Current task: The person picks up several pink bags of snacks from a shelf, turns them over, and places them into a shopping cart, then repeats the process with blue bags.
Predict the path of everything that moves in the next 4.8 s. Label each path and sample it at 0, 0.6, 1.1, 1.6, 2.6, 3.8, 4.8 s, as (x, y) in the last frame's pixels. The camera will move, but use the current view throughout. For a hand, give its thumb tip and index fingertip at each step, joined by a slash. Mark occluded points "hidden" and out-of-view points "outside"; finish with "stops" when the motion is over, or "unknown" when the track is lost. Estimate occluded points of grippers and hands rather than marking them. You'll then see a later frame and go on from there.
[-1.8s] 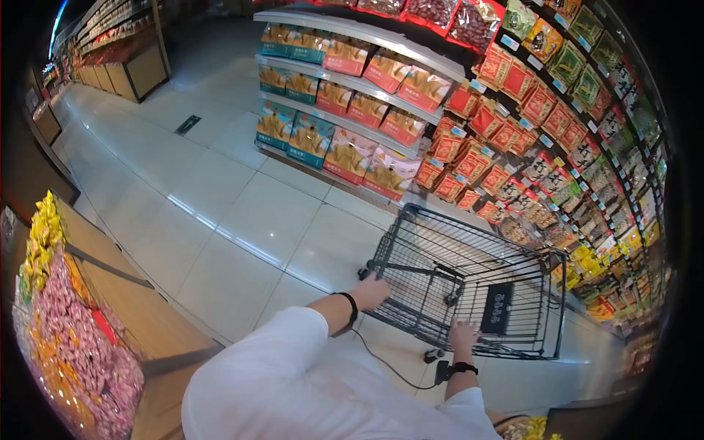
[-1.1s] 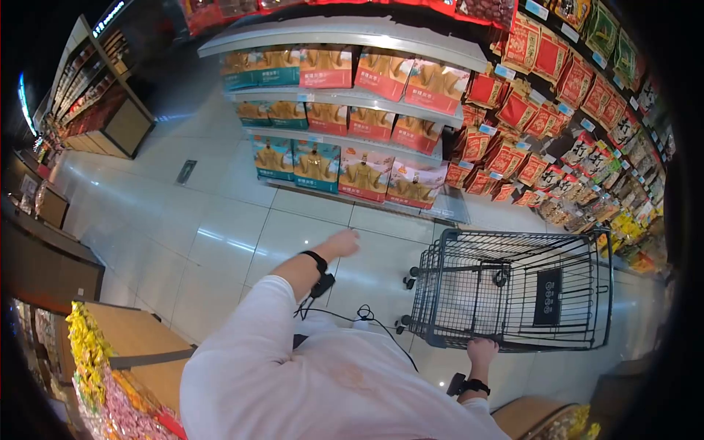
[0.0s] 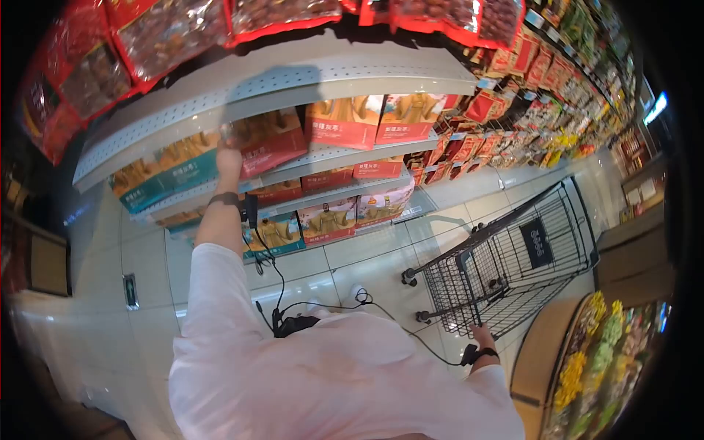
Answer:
pink bag of dates: (267, 141) (258, 163) (347, 203) (381, 224) (549, 236) (508, 244) (508, 244)
left hand: (234, 140)/(230, 141) (236, 182)/(237, 184) (305, 242)/(301, 236) (346, 266)/(353, 250) (472, 235)/(470, 223) (461, 257)/(457, 245) (312, 111)/(302, 104)
right hand: (469, 325)/(482, 324) (470, 307)/(482, 308) (378, 221)/(375, 205) (417, 251)/(412, 236) (551, 255)/(552, 256) (491, 255)/(487, 255) (504, 230)/(499, 230)

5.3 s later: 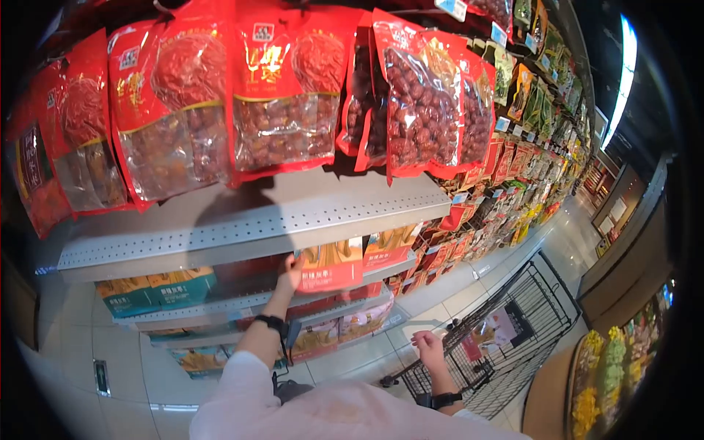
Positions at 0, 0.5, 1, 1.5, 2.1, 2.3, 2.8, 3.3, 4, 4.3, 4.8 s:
pink bag of dates: (329, 265) (332, 318) (414, 303) (478, 324) (497, 367) (491, 376) (502, 359) stops
pink bag of dates: (249, 271) (249, 271) (249, 271) (249, 271) (249, 271) (249, 271) (249, 271) (249, 271) (249, 271) (256, 260) (267, 266)
left hand: (303, 258)/(299, 260) (301, 327)/(307, 327) (400, 316)/(389, 287) (474, 329)/(474, 300) (461, 364)/(462, 352) (448, 365)/(446, 353) (421, 354)/(412, 347) (347, 326)/(336, 328) (237, 268)/(226, 262) (238, 252)/(221, 246) (244, 264)/(241, 261)
right hand: (418, 335)/(415, 336) (358, 337)/(364, 321) (429, 333)/(419, 321) (493, 336)/(493, 327) (503, 372)/(499, 378) (501, 375)/(492, 383) (506, 363)/(506, 369) (477, 361)/(474, 361) (488, 333)/(483, 332) (476, 338)/(472, 336) (457, 354)/(454, 351)

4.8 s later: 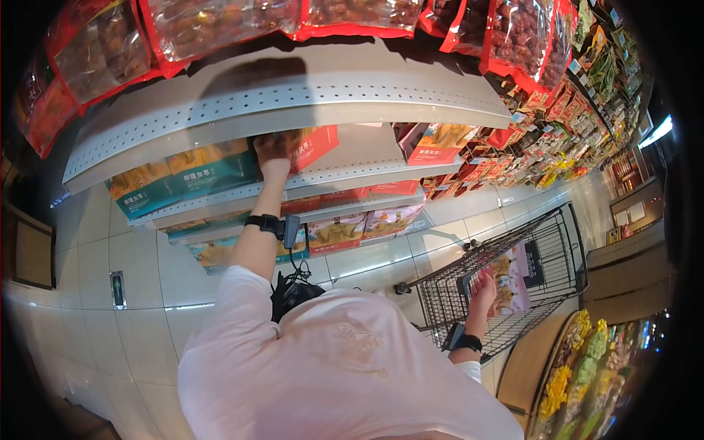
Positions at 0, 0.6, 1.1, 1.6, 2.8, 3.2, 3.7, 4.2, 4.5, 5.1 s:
pink bag of dates: (307, 146) (346, 186) (422, 211) (519, 269) (434, 290) (447, 291) (447, 291) (446, 285) (450, 283) (463, 289)
left hand: (283, 142)/(280, 138) (325, 191)/(328, 193) (434, 218)/(437, 214) (505, 244)/(508, 237) (479, 280)/(483, 278) (481, 279)/(485, 278) (488, 272)/(491, 269) (482, 266)/(485, 266) stops
right hand: (488, 276)/(485, 273) (427, 243)/(422, 238) (464, 250)/(455, 240) (535, 293)/(531, 288) (487, 278)/(483, 282) (525, 254)/(524, 255) (569, 255)/(568, 259) (470, 287)/(468, 298) (463, 293)/(462, 297) (516, 268)/(515, 272)

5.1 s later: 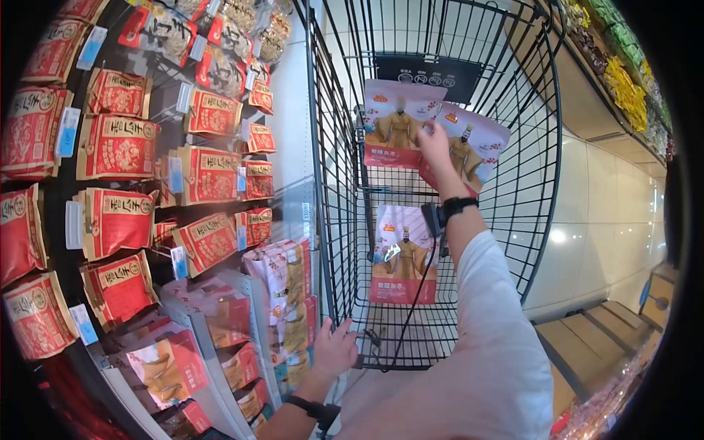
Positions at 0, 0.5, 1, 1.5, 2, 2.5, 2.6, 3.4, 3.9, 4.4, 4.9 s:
pink bag of dates: (400, 124) (398, 122) (396, 126) (389, 153) (403, 179) (391, 172) stops
pink bag of dates: (469, 152) (469, 152) (469, 152) (469, 152) (469, 152) (460, 154) (459, 154) (445, 165) (449, 170) stops
pink bag of dates: (405, 255) (405, 255) (405, 255) (405, 255) (405, 255) (405, 255) (405, 255) (405, 255) (405, 255) (405, 255) (385, 258)
right hand: (418, 133)/(426, 126) (421, 111)/(440, 104) (420, 119)/(428, 115) (419, 166)/(419, 164) (434, 177)/(431, 183) (459, 185)/(476, 188) (463, 185)/(475, 189) (470, 187)/(476, 184) (427, 211)/(445, 193) (429, 222)/(449, 217) (395, 250)/(409, 242)

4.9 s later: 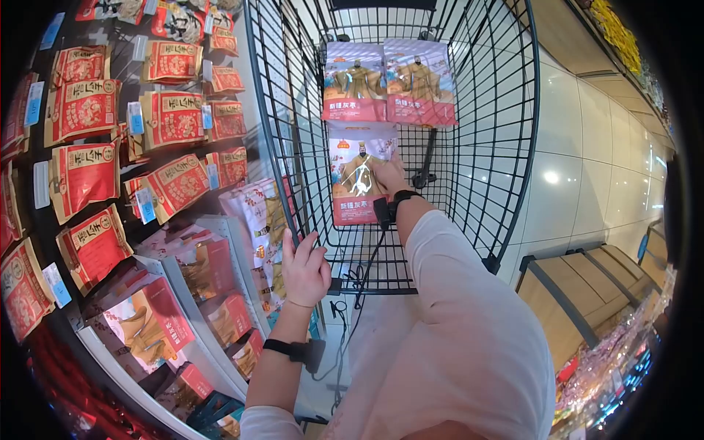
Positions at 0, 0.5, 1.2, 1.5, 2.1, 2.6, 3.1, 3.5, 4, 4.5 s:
pink bag of dates: (183, 388) (183, 388) (183, 388) (185, 385) (189, 380) (192, 376) (194, 384) (197, 398) stops
left hand: (321, 260)/(323, 251) (319, 269)/(316, 257) (227, 403)/(226, 400) (225, 418)/(226, 416) (212, 391)/(207, 391) (198, 389)/(199, 386) (202, 391)/(201, 388) (292, 393)/(282, 385) (317, 384)/(311, 378) (285, 399)/(280, 395)
right hand: (370, 163)/(386, 155) (386, 165)/(379, 163) (314, 263)/(328, 240) (305, 330)/(311, 317) (290, 373)/(289, 361) (376, 348)/(376, 338) (379, 352)/(378, 346) (348, 398)/(346, 394) (359, 390)/(357, 387) (356, 393)/(353, 390)

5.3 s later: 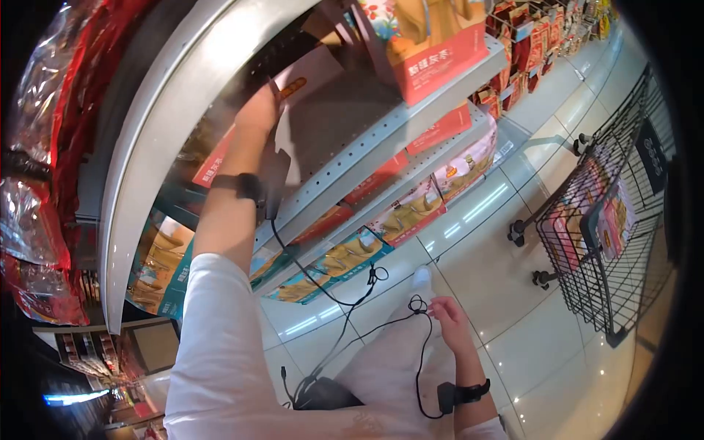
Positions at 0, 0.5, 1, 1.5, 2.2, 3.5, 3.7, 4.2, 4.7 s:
pink bag of dates: (305, 79) (299, 80) (305, 111) (304, 127) (285, 125) (304, 79) stops
pink bag of dates: (431, 42) (431, 42) (431, 42) (431, 42) (431, 42) (431, 42) (434, 26) (475, 39) (604, 185)
left hand: (280, 93)/(273, 86) (273, 86)/(273, 85) (282, 165)/(282, 146) (255, 157)/(264, 159) (250, 169)/(246, 160) (309, 135)/(296, 143) (407, 66)/(382, 86) (446, 74)/(437, 80) (612, 216)/(608, 209)
right hand: (436, 307)/(433, 303) (421, 269)/(418, 263) (424, 160)/(423, 152) (341, 114)/(355, 103) (328, 73)/(330, 71) (526, 252)/(519, 243) (591, 261)/(583, 251) (639, 196)/(631, 193) (613, 222)/(598, 197)

